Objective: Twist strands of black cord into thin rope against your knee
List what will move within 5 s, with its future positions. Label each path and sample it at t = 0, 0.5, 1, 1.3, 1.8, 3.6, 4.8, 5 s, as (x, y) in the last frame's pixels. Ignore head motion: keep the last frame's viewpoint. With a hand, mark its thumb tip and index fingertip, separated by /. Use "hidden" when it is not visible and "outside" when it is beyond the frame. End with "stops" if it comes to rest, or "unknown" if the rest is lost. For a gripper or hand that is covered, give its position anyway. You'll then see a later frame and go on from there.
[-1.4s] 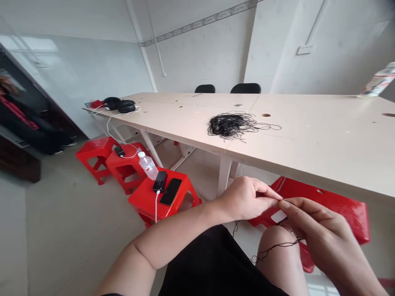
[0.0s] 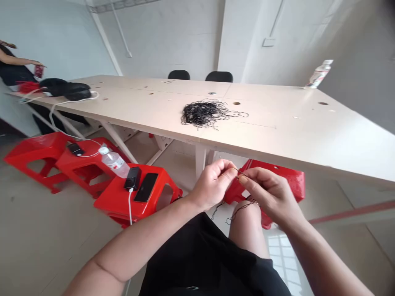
twisted length of thin black cord: (238, 172) (249, 178) (249, 182) (247, 184) (248, 174) (239, 119) (265, 184) (271, 187)
left hand: (239, 169)/(237, 174) (252, 178)/(248, 180) (241, 183)/(247, 166) (241, 185)/(247, 169) (238, 175)/(237, 173) unknown
right hand: (239, 179)/(240, 181) (247, 184)/(247, 186) (255, 178)/(253, 183) (253, 181)/(251, 184) (269, 175)/(267, 178) (247, 122)/(249, 118) (267, 186)/(268, 199) (271, 192)/(270, 200)

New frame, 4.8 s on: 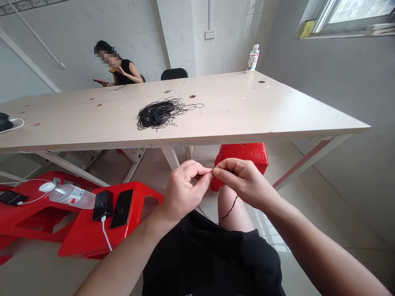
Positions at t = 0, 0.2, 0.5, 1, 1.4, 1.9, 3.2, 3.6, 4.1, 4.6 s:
twisted length of thin black cord: (212, 170) (215, 171) (215, 171) (218, 171) (217, 171) (211, 165) (202, 158) (204, 158) (203, 159) (197, 159)
left hand: (213, 174)/(214, 177) (215, 173)/(215, 177) (214, 169)/(212, 173) (221, 172)/(218, 173) (219, 170)/(218, 170) (205, 170)/(207, 164) (189, 161)/(194, 161) (188, 162)/(193, 160) (189, 155)/(193, 162) (176, 150)/(187, 152)
right hand: (211, 171)/(219, 182) (215, 175)/(218, 183) (215, 178)/(219, 186) (218, 178)/(217, 179) (214, 177)/(217, 179) (226, 157)/(227, 162) (219, 154)/(218, 156) stops

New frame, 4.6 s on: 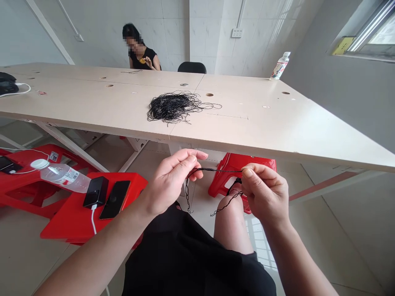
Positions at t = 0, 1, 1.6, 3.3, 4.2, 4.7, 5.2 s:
twisted length of thin black cord: (217, 170) (221, 170) (220, 170) (212, 113) (248, 195) (256, 207) (257, 206)
left hand: (197, 156)/(207, 160) (207, 172)/(208, 172) (204, 170)/(206, 173) unknown
right hand: (245, 172)/(243, 173) (244, 173)/(241, 172) (242, 172)/(239, 172) (219, 116)/(224, 110) (250, 196)/(252, 205) (258, 214)/(260, 220) (261, 213)/(263, 221)

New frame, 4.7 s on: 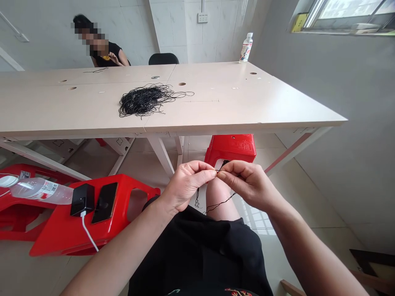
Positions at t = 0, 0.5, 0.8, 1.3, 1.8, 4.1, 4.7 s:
twisted length of thin black cord: (217, 171) (219, 170) (217, 172) (213, 177) (204, 168) (183, 103) (186, 131)
left hand: (218, 172)/(215, 174) (220, 169)/(216, 173) (219, 172)/(216, 177) (215, 171)/(211, 176) (207, 165)/(206, 169) (176, 106)/(173, 98) (189, 130)/(192, 129)
right hand: (218, 176)/(223, 181) (221, 174)/(226, 181) (220, 174)/(225, 183) (217, 179)/(224, 185) (202, 173)/(202, 168) unknown

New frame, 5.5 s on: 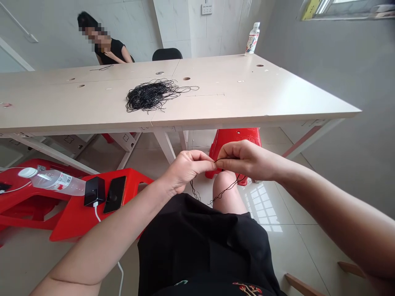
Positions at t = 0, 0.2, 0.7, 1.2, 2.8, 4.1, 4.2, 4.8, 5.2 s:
twisted length of thin black cord: (215, 162) (217, 160) (217, 154) (216, 156) (240, 197) (223, 189) (222, 187) (219, 182) (217, 184)
left hand: (218, 166)/(215, 166) (217, 160)/(214, 161) (216, 153)/(213, 158) (215, 155)/(212, 160) (230, 196)/(230, 198) (225, 189)/(226, 193) (224, 189)/(226, 192) (221, 183)/(221, 185) (220, 184)/(219, 187)
right hand: (218, 166)/(226, 171) (217, 164)/(227, 168) (219, 162)/(228, 168) (218, 162)/(227, 167) (316, 197)/(331, 207) (222, 179)/(226, 168) (222, 178)/(226, 167) (216, 167)/(221, 160) (213, 167)/(218, 163)

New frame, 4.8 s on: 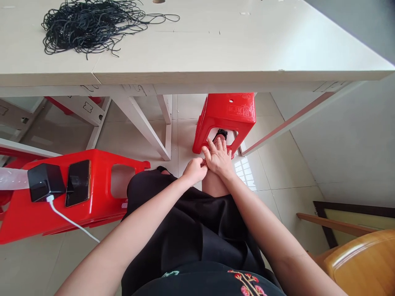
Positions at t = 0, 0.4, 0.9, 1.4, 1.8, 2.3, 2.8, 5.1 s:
twisted length of thin black cord: (206, 164) (203, 167) (213, 173) (217, 170) (216, 175) (224, 181) (213, 172) (205, 166)
left hand: (208, 166)/(208, 168) (207, 167)/(206, 170) (212, 171)/(211, 174) (216, 173)/(214, 170) (214, 178)/(208, 172) (215, 185)/(208, 176) (213, 172)/(204, 165) (204, 168)/(201, 164)
right hand: (203, 148)/(209, 138) (199, 147)/(205, 141) (211, 176)/(211, 170) (219, 168)/(217, 175) (219, 172)/(218, 178) (250, 164)/(252, 156) (215, 154)/(219, 143) unknown

